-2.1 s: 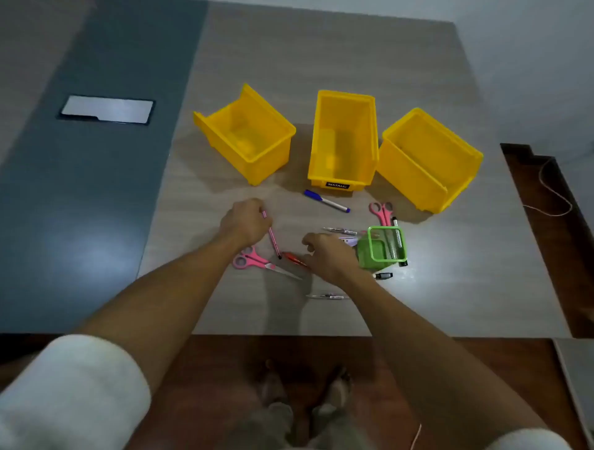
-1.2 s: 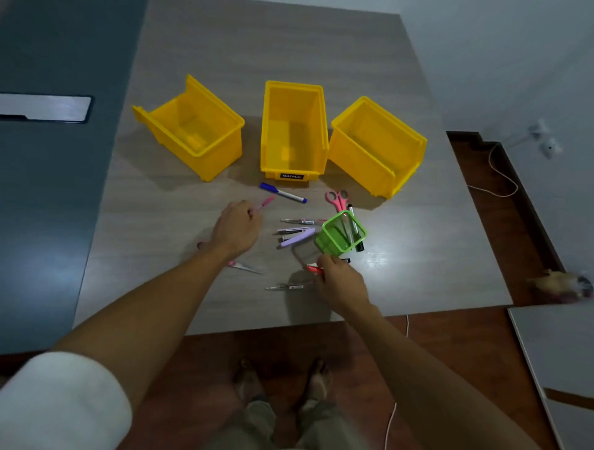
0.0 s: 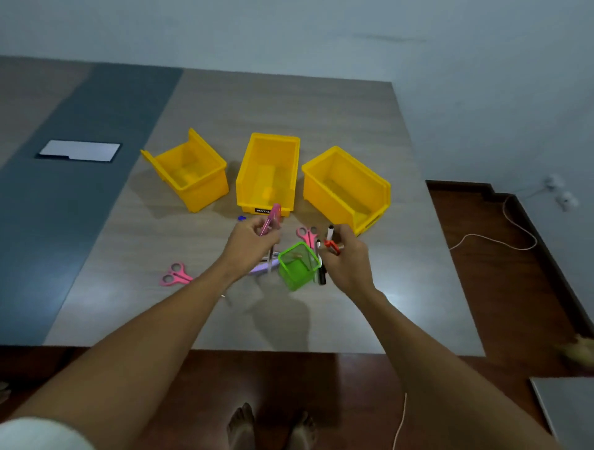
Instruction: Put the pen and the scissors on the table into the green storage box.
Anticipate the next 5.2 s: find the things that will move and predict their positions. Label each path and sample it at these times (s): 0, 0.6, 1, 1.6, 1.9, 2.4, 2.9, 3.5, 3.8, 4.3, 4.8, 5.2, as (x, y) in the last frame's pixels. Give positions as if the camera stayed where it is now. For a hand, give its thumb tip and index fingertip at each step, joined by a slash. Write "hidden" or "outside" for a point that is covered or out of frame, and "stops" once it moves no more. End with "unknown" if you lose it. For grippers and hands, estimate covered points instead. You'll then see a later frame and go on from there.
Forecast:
pink-handled scissors: (308, 238) (308, 238) (308, 238) (308, 238) (308, 238) (308, 238) (308, 238) (322, 227) (332, 206) (316, 219) (309, 236) (309, 236)
pink pen: (268, 223) (292, 230) (281, 201) (299, 243) stops
red pen: (333, 246) (327, 238) (324, 220) (306, 252) stops
blue-capped white marker: (243, 219) (243, 219) (243, 219) (243, 219) (243, 219) (243, 219) (243, 219) (269, 223) (270, 204) (289, 231) (293, 247) (293, 247)
black-capped white marker: (329, 236) (313, 260) stops
black-capped white marker: (320, 263) (320, 263) (320, 263) (320, 263) (320, 263) (324, 255) (334, 230) (326, 225) (344, 199) (333, 213) (346, 220) (327, 222)
clear pen with pink tip: (272, 246) (288, 234) (301, 254) (301, 254) hidden hidden hidden hidden hidden hidden hidden hidden
clear pen with pink tip: (269, 244) (269, 244) (269, 244) (269, 244) (269, 244) (279, 249) (283, 235) (270, 228) (273, 197) (279, 217) (283, 224) (284, 211)
left hand: (275, 239)/(277, 235) (302, 233)/(301, 226) (282, 192)/(285, 188) (279, 232)/(280, 225) (253, 241)/(258, 236) (270, 240)/(275, 236) (274, 237)/(274, 236) (263, 227)/(261, 223) (273, 197)/(275, 187) (287, 216)/(287, 222) (291, 228)/(289, 224) (292, 215)/(290, 216)
right hand: (320, 247)/(329, 241) (318, 237)/(319, 242) (328, 205)/(327, 205) (335, 232)/(330, 231) (347, 238)/(344, 235) (321, 247)/(323, 246) (318, 229)/(323, 231) (312, 222)/(319, 226) (329, 198)/(336, 196) (321, 203)/(326, 218) (336, 215)/(335, 215) (321, 225)/(323, 219)

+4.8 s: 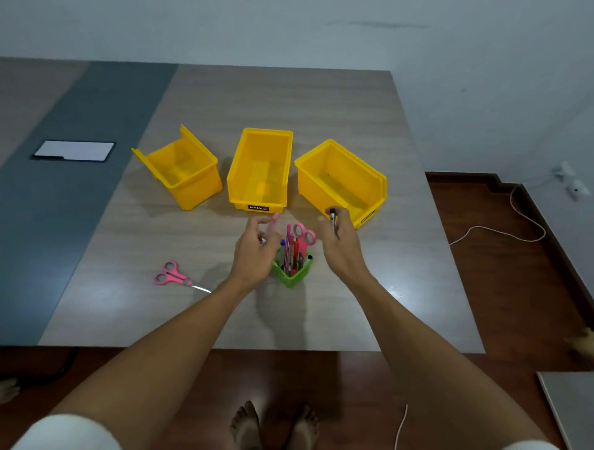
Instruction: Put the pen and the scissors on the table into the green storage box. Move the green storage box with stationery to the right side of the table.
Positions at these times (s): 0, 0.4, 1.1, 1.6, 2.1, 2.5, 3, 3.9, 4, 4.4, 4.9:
green mesh pen holder: (292, 267) (292, 267) (292, 267) (292, 267) (292, 267) (292, 267) (292, 267) (292, 267) (290, 271) (290, 269) (327, 255)
pink-handled scissors: (181, 279) (181, 279) (181, 279) (181, 279) (180, 280) (189, 236) (251, 218) (280, 251) (280, 251) (280, 254) (320, 231)
pink-handled scissors: (303, 240) (303, 240) (303, 240) (303, 240) (303, 240) (303, 240) (303, 240) (303, 240) (303, 240) (290, 238) (327, 215)
black-capped white marker: (334, 221) (313, 226) hidden hidden hidden hidden hidden hidden hidden hidden hidden
clear pen with pink tip: (270, 226) (268, 214) hidden hidden hidden hidden hidden hidden hidden hidden hidden
lilac stapler: (254, 261) (254, 261) (254, 261) (262, 255) (227, 263) (241, 254) (304, 255) (299, 262) (299, 262) (301, 261) (341, 241)
left hand: (277, 231)/(275, 227) (275, 218)/(274, 219) (217, 257)/(215, 250) (182, 264)/(159, 269) (182, 264)/(160, 267) (198, 238)/(174, 214) (257, 215)/(232, 187) (264, 264)/(260, 253) (271, 273)/(276, 259) (267, 289)/(277, 258) (313, 258)/(321, 238)
right hand: (321, 216)/(321, 217) (305, 227)/(308, 221) (261, 237)/(257, 227) (243, 276)/(237, 258) (228, 272)/(225, 252) (228, 249)/(246, 234) (287, 256)/(296, 239) (311, 253)/(315, 248) (313, 257)/(304, 254) (284, 285)/(298, 254) (333, 266)/(333, 234)

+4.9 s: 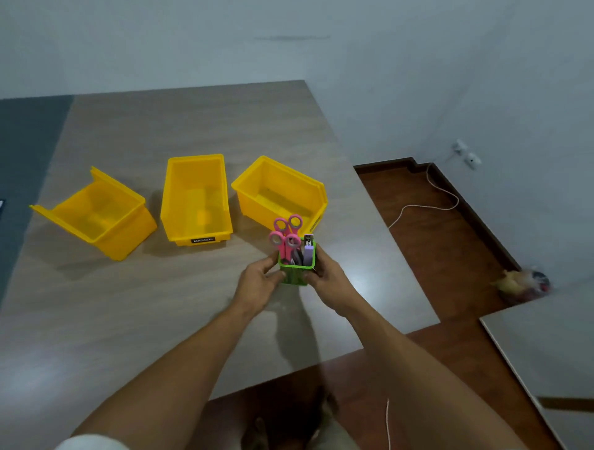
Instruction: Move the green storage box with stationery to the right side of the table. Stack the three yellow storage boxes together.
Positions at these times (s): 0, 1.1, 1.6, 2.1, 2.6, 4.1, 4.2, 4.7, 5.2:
yellow storage bin: (279, 194) (279, 194) (279, 194) (279, 194) (287, 199) (228, 275) (228, 278) (231, 279) (233, 295)
green mesh pen holder: (297, 266) (358, 183) stops
pink-handled scissors: (286, 245) (356, 163) stops
pink-handled scissors: (289, 227) (352, 151) stops
lilac stapler: (308, 251) (370, 165) stops
left hand: (284, 274)/(287, 251) (359, 178)/(358, 167) (364, 178)/(367, 179) (308, 178)/(299, 172) (283, 200)/(269, 187) (173, 279)/(176, 279) (173, 282)/(174, 282) (173, 273)/(172, 274) (154, 221)/(142, 218)
right hand: (305, 277)/(298, 245) (376, 179)/(367, 165) (388, 173)/(388, 160) (344, 150)/(337, 146) (322, 173)/(316, 178) (245, 258)/(251, 271) (244, 262)/(250, 273) (243, 258)/(249, 268) (232, 207)/(242, 205)

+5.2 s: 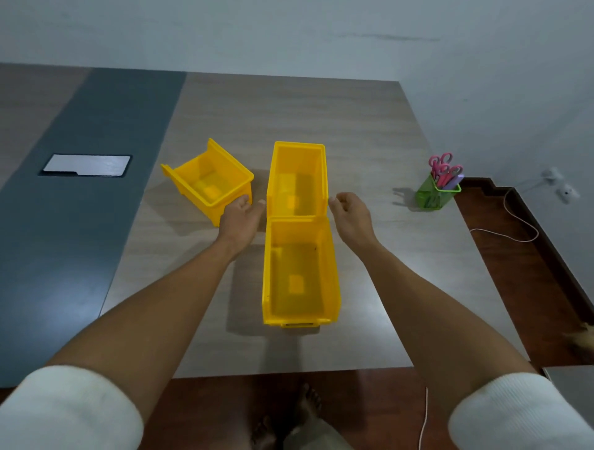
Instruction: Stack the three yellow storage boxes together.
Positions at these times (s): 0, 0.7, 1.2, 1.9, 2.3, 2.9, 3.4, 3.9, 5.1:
yellow storage bin: (298, 181) (297, 180) (303, 132) (302, 208) (304, 244) (304, 239) (304, 238) (305, 238) (299, 198)
yellow storage bin: (300, 271) (300, 271) (300, 271) (300, 271) (300, 271) (300, 271) (299, 291) (301, 295) (298, 263)
left hand: (263, 199)/(246, 195) (273, 187)/(275, 191) (275, 145)/(274, 145) (267, 223)/(265, 224) (270, 262)/(267, 262) (268, 257)/(267, 258) (275, 291)/(282, 282) (274, 289)/(274, 271) (272, 235)/(270, 229)
right hand: (333, 196)/(337, 197) (326, 189)/(323, 193) (338, 145)/(335, 149) (346, 223)/(346, 230) (349, 263)/(348, 268) (351, 257)/(347, 260) (345, 286)/(334, 280) (341, 289)/(334, 276) (329, 237)/(321, 237)

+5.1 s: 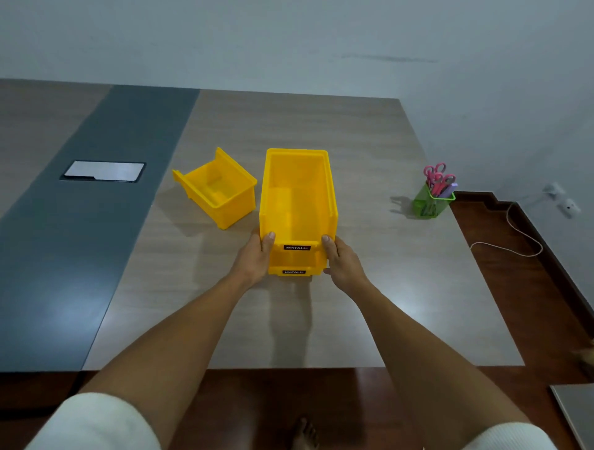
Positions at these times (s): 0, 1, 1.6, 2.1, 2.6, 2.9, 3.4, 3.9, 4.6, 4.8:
yellow storage bin: (218, 188) (221, 182) (210, 198) (204, 219) (199, 168) (200, 112) (288, 133) (303, 147) (298, 153) (299, 154)
yellow storage bin: (298, 200) (300, 197) (300, 197) (300, 197) (300, 197) (300, 197) (300, 197) (300, 197) (299, 221) (298, 222)
yellow storage bin: (296, 264) (294, 245) (294, 245) (294, 245) (294, 245) (294, 245) (294, 245) (294, 245) (295, 249) (296, 250)
left hand: (271, 232)/(270, 228) (193, 188)/(195, 176) (179, 190)/(188, 184) (163, 191)/(166, 212) (149, 148)/(168, 157) (136, 88)/(159, 93) (241, 114)/(262, 116) (264, 130)/(287, 134) (269, 183)/(277, 185) (271, 184)/(274, 185)
right hand: (324, 234)/(317, 235) (234, 168)/(247, 167) (230, 202)/(226, 195) (227, 191)/(236, 193) (205, 164)/(205, 160) (203, 100)/(203, 99) (335, 111)/(312, 114) (353, 131)/(329, 133) (340, 180)/(322, 177) (340, 192)/(326, 186)

